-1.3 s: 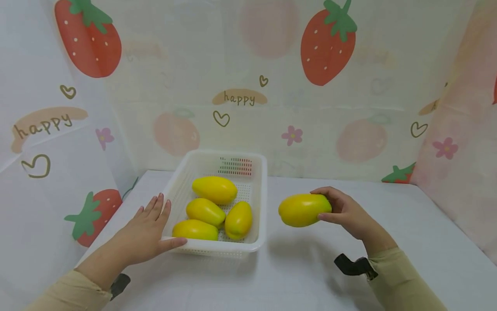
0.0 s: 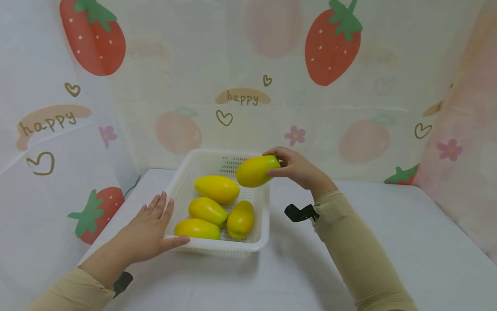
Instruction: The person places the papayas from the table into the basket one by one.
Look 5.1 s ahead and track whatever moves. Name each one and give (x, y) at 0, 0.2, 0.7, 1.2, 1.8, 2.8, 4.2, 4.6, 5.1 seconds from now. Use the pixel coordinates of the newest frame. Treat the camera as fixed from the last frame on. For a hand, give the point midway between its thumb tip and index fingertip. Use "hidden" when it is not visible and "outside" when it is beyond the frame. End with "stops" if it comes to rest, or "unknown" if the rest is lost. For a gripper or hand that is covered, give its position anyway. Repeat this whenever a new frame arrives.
yellow papaya: (257, 171) (250, 171) (235, 176) (231, 183) (231, 183) (229, 192) (229, 196) (230, 197) (234, 197)
right hand: (260, 165) (253, 165) (238, 170) (234, 174) (232, 175) (227, 183) (234, 182) (234, 180) (235, 175)

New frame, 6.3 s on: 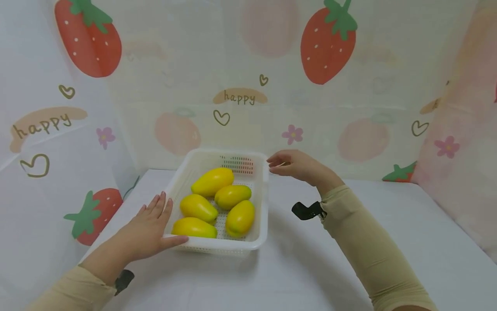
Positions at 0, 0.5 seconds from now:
right hand: (264, 167) (285, 179)

